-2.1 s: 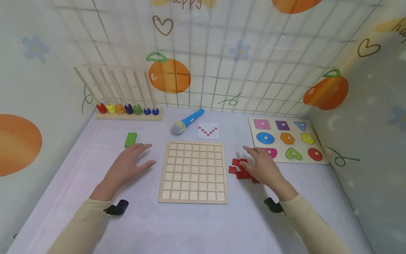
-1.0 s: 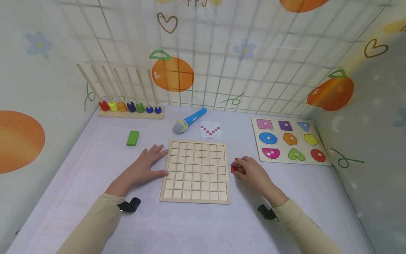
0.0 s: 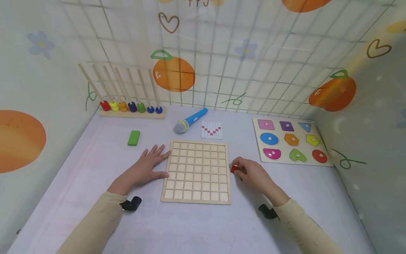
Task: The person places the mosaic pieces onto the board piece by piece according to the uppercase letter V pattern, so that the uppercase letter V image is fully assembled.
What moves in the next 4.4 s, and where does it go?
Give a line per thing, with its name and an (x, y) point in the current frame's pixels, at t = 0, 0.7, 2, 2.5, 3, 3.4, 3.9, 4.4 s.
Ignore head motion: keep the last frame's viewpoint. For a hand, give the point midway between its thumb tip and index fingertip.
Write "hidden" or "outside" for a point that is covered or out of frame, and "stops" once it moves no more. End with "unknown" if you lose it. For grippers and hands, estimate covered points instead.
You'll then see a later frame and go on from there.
red square mosaic tile: (234, 169) (232, 166) (209, 174) (199, 182) (198, 186) stops
right hand: (231, 170) (229, 166) (207, 175) (198, 182) stops

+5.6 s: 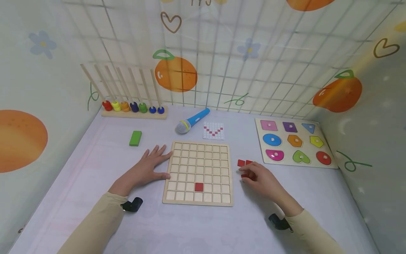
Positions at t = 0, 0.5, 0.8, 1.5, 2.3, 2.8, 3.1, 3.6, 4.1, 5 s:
red square mosaic tile: (244, 176) (245, 178) (245, 178) (244, 177) (240, 173) (237, 172) (232, 172) (223, 175) (213, 176) (197, 177)
right hand: (239, 176) (241, 178) (241, 179) (240, 179) (239, 173) (234, 172) (230, 172) (221, 175) (212, 176) (195, 177)

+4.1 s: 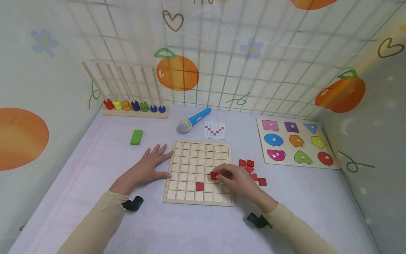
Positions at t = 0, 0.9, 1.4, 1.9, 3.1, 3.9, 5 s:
red square mosaic tile: (214, 176) (198, 176) (193, 177) stops
right hand: (213, 175) (196, 176) (192, 177) (190, 177) (189, 177) (197, 177) (225, 168)

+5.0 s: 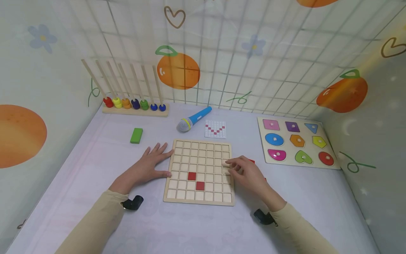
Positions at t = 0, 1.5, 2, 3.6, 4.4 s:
red square mosaic tile: hidden (243, 162) (242, 163) (233, 163) (221, 167)
right hand: (226, 167) (240, 163) (238, 163) (233, 162) (219, 167)

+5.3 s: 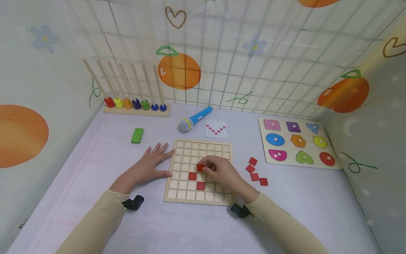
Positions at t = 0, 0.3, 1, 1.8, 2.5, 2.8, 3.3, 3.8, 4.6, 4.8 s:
red square mosaic tile: (200, 168) (194, 167) (186, 167) stops
right hand: (199, 167) (192, 166) (185, 167) (184, 167) (184, 166) (185, 166) (188, 166) (197, 169) (215, 172) (220, 172)

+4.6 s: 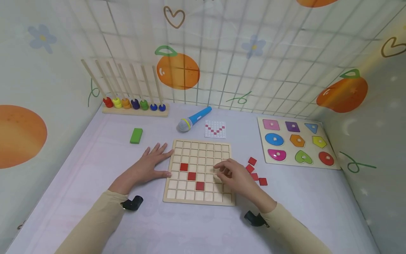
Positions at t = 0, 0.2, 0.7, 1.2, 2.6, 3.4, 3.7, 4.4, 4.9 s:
red square mosaic tile: (254, 176) (254, 176) (254, 176) (254, 176) (252, 174) (248, 169) (243, 168) (233, 166) (225, 167)
right hand: (214, 172) (219, 172) (233, 172) (248, 175) (250, 175) (247, 169) (243, 168) (231, 166) (224, 166)

